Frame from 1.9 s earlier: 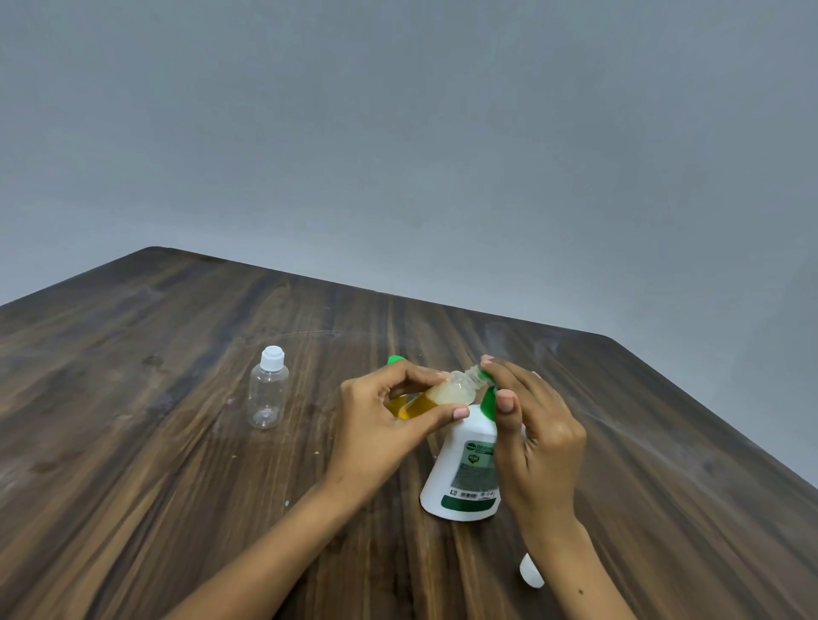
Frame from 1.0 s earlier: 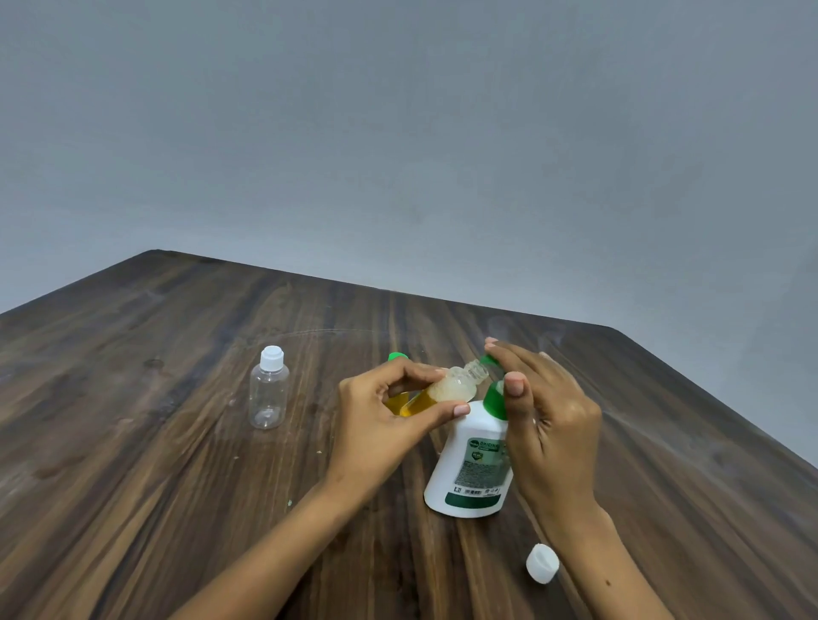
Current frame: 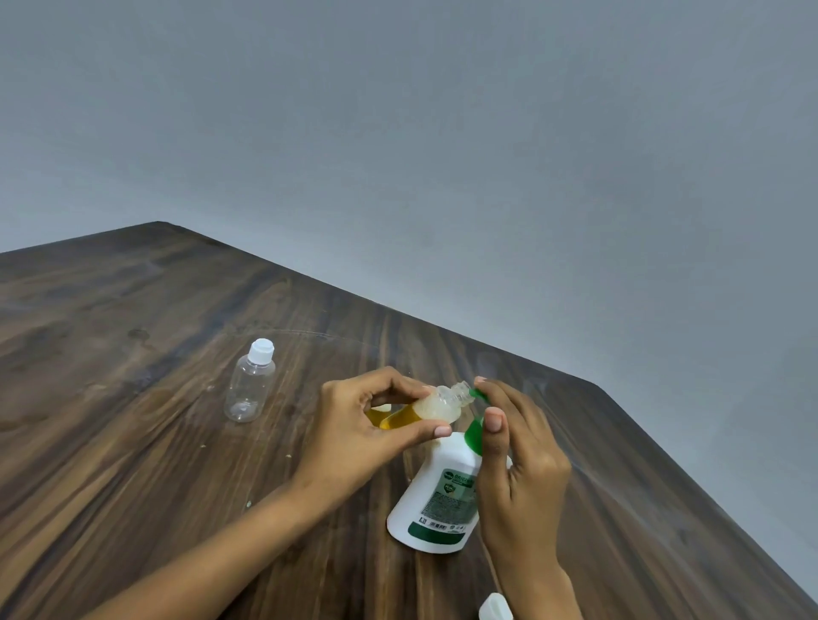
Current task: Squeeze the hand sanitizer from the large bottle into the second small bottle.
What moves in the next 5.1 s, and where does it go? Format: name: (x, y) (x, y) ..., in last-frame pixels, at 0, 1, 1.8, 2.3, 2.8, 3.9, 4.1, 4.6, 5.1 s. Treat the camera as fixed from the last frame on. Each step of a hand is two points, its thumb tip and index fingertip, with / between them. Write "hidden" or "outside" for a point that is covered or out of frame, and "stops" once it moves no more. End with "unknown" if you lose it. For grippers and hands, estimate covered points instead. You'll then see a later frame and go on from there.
right hand: (500, 407)/(477, 382) (505, 402)/(479, 379) (518, 417)/(481, 380) (511, 411)/(477, 387) (515, 407)/(484, 378) (514, 408)/(481, 381) (513, 405)/(480, 380) (512, 406)/(481, 381) (506, 410)/(479, 387)

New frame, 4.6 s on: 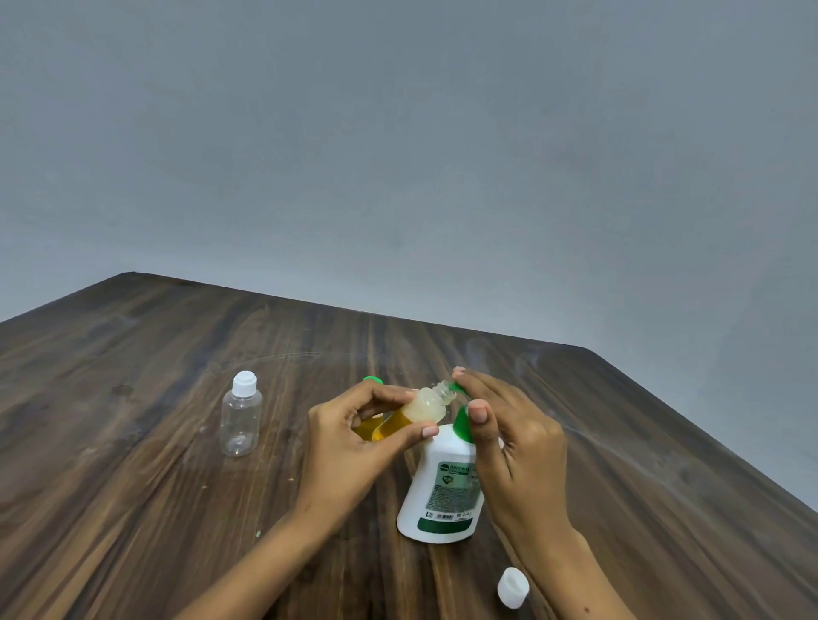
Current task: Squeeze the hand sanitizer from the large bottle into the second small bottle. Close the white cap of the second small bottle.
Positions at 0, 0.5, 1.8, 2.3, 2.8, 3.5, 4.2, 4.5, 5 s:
small slim bottle of amber liquid: (408, 415) (408, 416) (409, 416) (411, 416) (410, 415) (388, 445) (353, 570) (354, 572) (353, 557)
white bottle cap: (513, 587) (513, 587) (513, 587) (513, 587) (513, 587) (513, 587) (514, 592) (509, 585) (407, 501)
left hand: (434, 428)/(415, 397) (433, 431)/(414, 399) (431, 431)/(414, 400) (433, 432)/(414, 400) (433, 429)/(411, 398) (406, 450)/(391, 402) (370, 567)/(358, 513) (371, 573)/(361, 519) (371, 561)/(357, 508)
right hand: (483, 391)/(458, 371) (479, 395)/(457, 377) (475, 397)/(454, 377) (488, 387)/(456, 369) (487, 394)/(456, 369) (548, 493)/(545, 442) (504, 604)/(502, 551) (505, 606)/(498, 562) (399, 511)/(403, 461)

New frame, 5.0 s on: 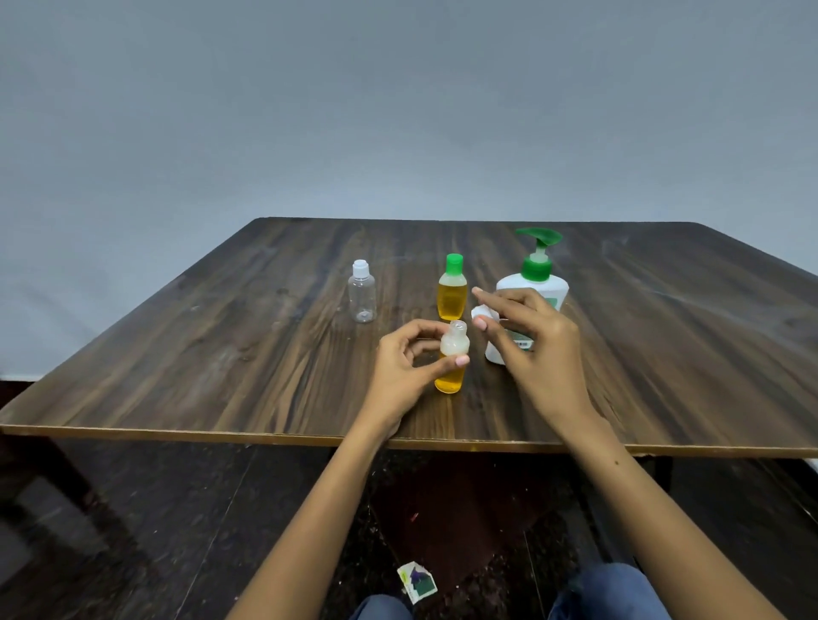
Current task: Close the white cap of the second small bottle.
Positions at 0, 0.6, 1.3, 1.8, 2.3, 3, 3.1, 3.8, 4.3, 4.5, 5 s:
white bottle cap: (484, 314) (458, 301) (451, 318) stops
right hand: (478, 319)/(478, 288) (452, 303)/(462, 289) (453, 331)/(452, 310) (447, 330)/(449, 312) (453, 330)/(450, 310) (444, 331)/(452, 312) (448, 327)/(443, 299) (450, 324)/(441, 301) (449, 331)/(433, 309) (450, 333)/(437, 312) (449, 331)/(442, 310)

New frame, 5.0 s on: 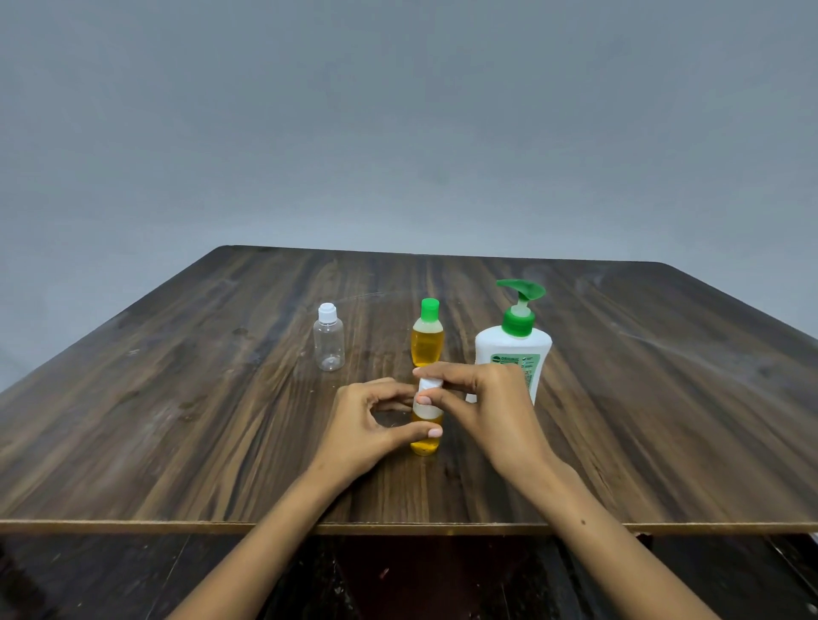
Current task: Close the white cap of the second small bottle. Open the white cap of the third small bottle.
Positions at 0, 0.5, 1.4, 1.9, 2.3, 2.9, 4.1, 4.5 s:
small slim bottle of amber liquid: (427, 419) (384, 355) (382, 347) stops
white bottle cap: (431, 385) (388, 326) (383, 314) stops
small clear plastic bottle: (329, 343) (329, 343) (324, 341) (364, 402) (376, 423) (383, 421) stops
white flip-top bottle cap: (327, 312) (327, 312) (323, 311) (369, 362) (379, 384) (382, 383) (387, 382) (386, 378)
left hand: (440, 427)/(432, 390) (336, 372)/(333, 357) (326, 374)/(326, 361) (358, 397)/(339, 366) (384, 425)/(380, 384) (390, 421)/(393, 383) (393, 422)/(382, 392) (394, 421)/(384, 392)
right hand: (423, 392)/(415, 368) (384, 331)/(375, 316) (315, 321)/(315, 296) (361, 369)/(358, 352) (365, 393)/(368, 376) (375, 391)/(373, 372) (389, 385)/(372, 367) (387, 384)/(364, 356)

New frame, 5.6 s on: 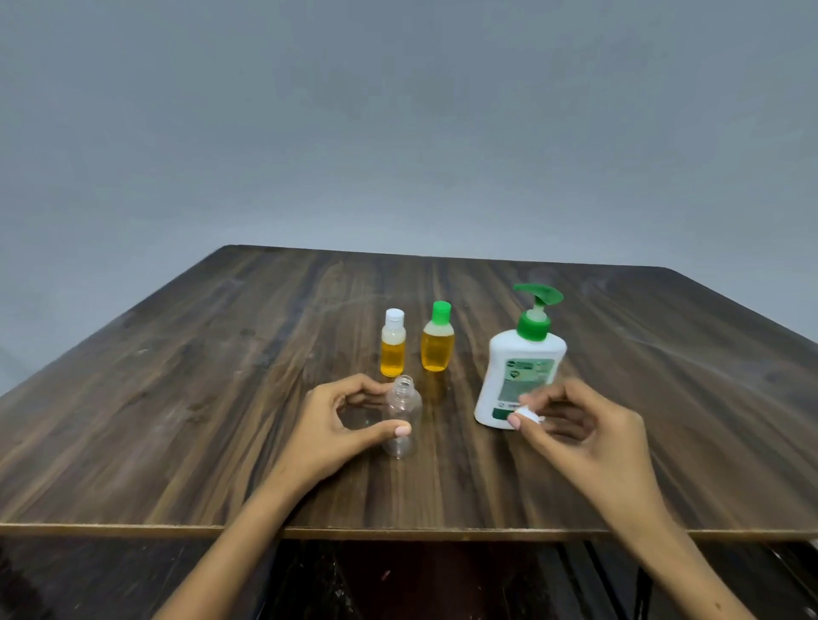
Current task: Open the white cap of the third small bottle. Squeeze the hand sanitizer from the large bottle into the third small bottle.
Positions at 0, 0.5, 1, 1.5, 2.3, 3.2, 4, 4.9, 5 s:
small clear plastic bottle: (401, 419) (401, 420) (404, 386) (464, 328) (478, 317) (475, 324) stops
white flip-top bottle cap: (527, 417) (582, 443) stops
left hand: (409, 427)/(398, 395) (404, 435)/(401, 401) (415, 396)/(406, 356) (483, 336)/(468, 307) (508, 330)/(488, 286) (496, 334)/(476, 296) stops
right hand: (512, 422)/(532, 417) (573, 445)/(616, 459) (581, 399)/(597, 382) (543, 292)/(523, 262) (532, 294)/(513, 275) (542, 298)/(516, 284) (536, 293)/(511, 277) (523, 301)/(512, 283) (526, 301)/(511, 284)

